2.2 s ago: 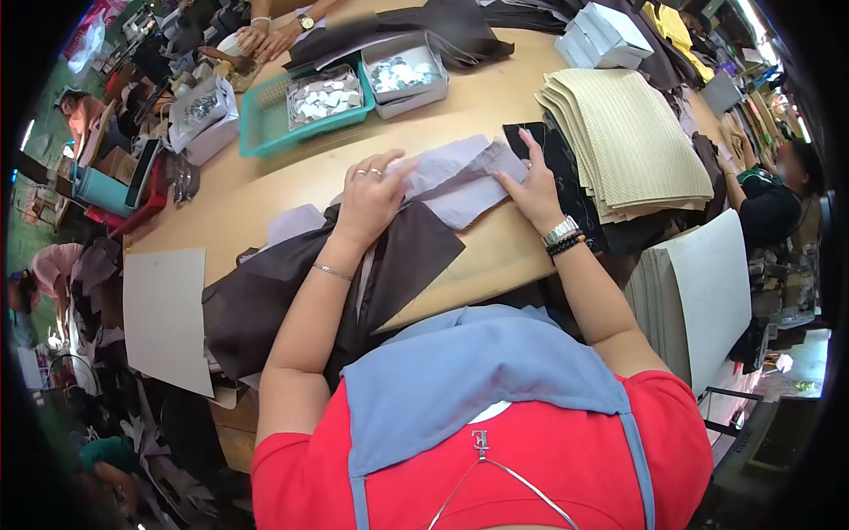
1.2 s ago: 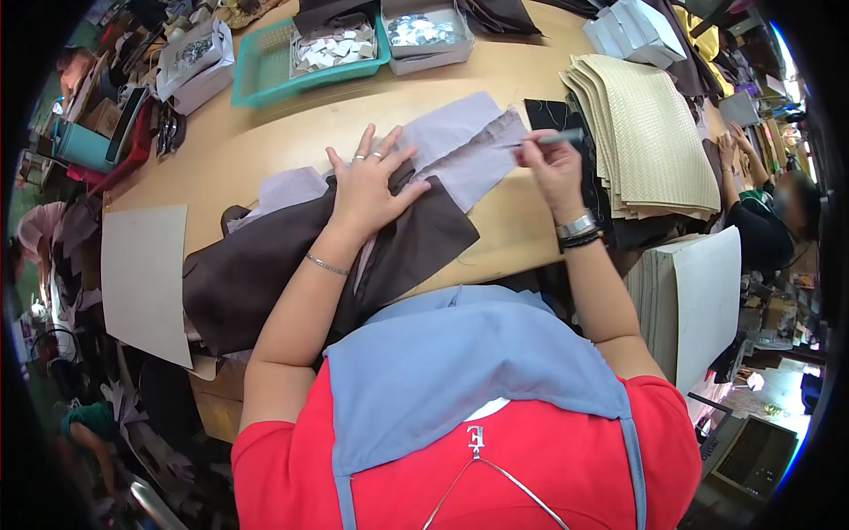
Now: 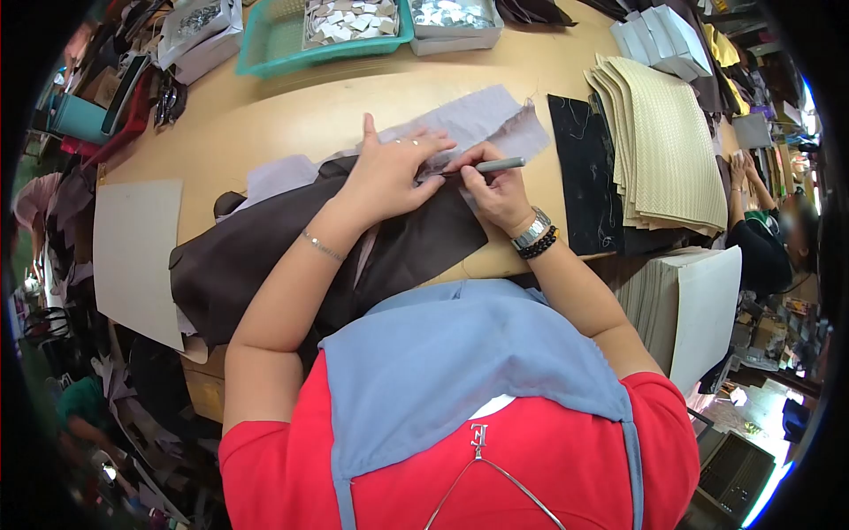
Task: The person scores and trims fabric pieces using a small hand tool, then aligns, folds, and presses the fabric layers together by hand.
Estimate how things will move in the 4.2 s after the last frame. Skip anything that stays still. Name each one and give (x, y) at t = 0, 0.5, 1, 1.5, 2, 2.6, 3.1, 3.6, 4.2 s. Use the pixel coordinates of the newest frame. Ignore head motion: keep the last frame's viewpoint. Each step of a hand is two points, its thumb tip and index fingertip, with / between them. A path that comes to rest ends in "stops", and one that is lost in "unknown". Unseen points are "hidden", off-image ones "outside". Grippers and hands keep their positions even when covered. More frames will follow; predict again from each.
grey-handled pointed hand tool: (487, 167) (510, 153) (482, 149) (492, 147) (489, 145) (484, 133) (504, 113) (514, 127) (508, 130)
left hand: (435, 187)/(440, 147) (450, 184)/(435, 136) (451, 182)/(439, 133) unknown
right hand: (460, 168)/(458, 164) (483, 155)/(484, 150) (461, 157)/(463, 150) (468, 152)/(469, 142) (467, 153)/(470, 144) (469, 139)/(474, 133) (496, 117)/(503, 113) (489, 130)/(493, 125) (488, 136)/(492, 128)

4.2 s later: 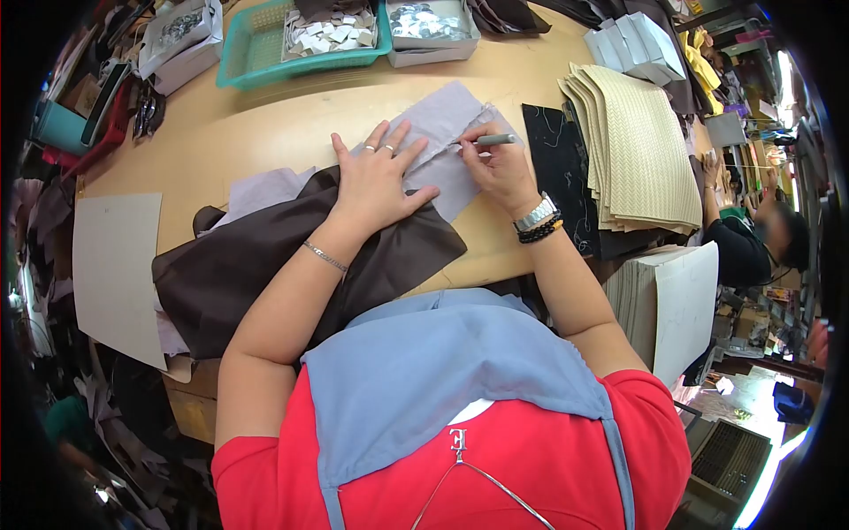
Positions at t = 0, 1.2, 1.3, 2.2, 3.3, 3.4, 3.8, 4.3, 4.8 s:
grey-handled pointed hand tool: (484, 140) (507, 140) (507, 141) (512, 115) (507, 106) (513, 98) (535, 97) (500, 129) (485, 133)
right hand: (465, 146)/(468, 139) (484, 139)/(485, 134) (485, 140)/(485, 135) (492, 115)/(497, 114) (492, 113)/(497, 108) (498, 107)/(503, 103) (511, 100)/(513, 99) (474, 136)/(476, 132) (461, 142)/(464, 138)

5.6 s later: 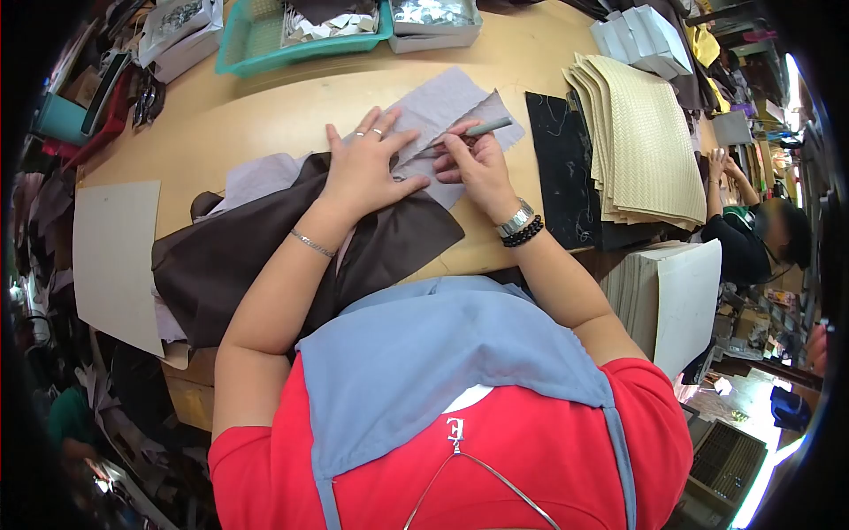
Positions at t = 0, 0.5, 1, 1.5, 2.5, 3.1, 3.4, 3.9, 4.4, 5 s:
dark brown fabric piece with lavender lining: (356, 213) (351, 219) (350, 219) (349, 220) hidden (348, 220) (347, 211) (359, 195) stops
grey-handled pointed hand tool: (475, 131) (470, 135) (470, 136) (448, 137) (452, 148) (439, 149) (511, 118) (557, 130) stops
right hand: (445, 136)/(447, 133) (443, 143)/(446, 137) (442, 144)/(444, 140) (423, 146)/(425, 146) (427, 155)/(428, 149) (415, 158)/(416, 156) (491, 136)/(488, 134) (483, 140)/(487, 121) (471, 145)/(464, 116) (470, 145)/(464, 121)

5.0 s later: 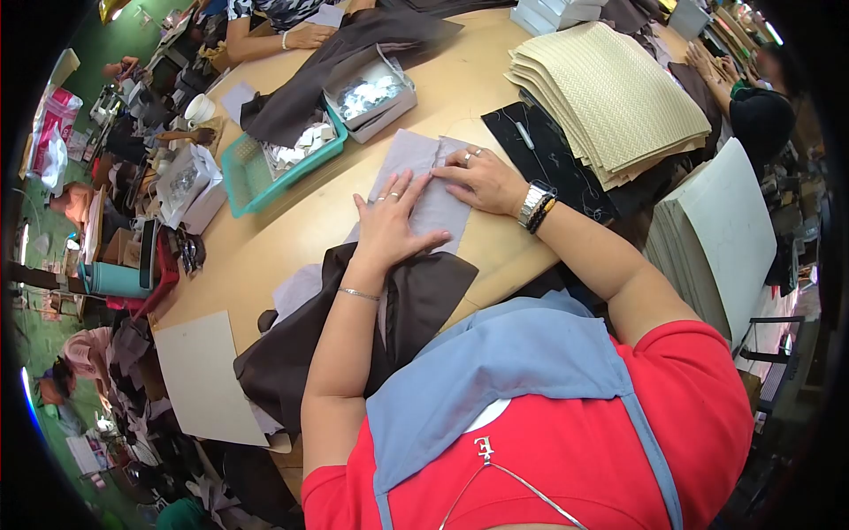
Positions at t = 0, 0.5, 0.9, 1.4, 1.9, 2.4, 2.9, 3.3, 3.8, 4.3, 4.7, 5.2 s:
dark brown fabric piece with lavender lining: (378, 272) (379, 267) (382, 262) (381, 260) (380, 264) (376, 270) (372, 275) (368, 281) stops
left hand: (447, 239)/(424, 176) (461, 226)/(430, 171) (472, 211)/(431, 157) (472, 203)/(431, 151) (454, 214)/(426, 173) (441, 235)/(416, 199) (431, 253)/(408, 223) (422, 264)/(399, 241) (414, 268)/(398, 247) (411, 269)/(397, 248) stops
right hand: (452, 190)/(437, 174) (449, 174)/(442, 154) (451, 165)/(448, 146) (451, 164)/(448, 140) (449, 175)/(440, 158) (450, 183)/(434, 168) (458, 188)/(427, 183) (451, 200)/(419, 196) (445, 217)/(413, 213) (433, 236)/(408, 229) (428, 243)/(405, 237) (434, 240)/(409, 231)

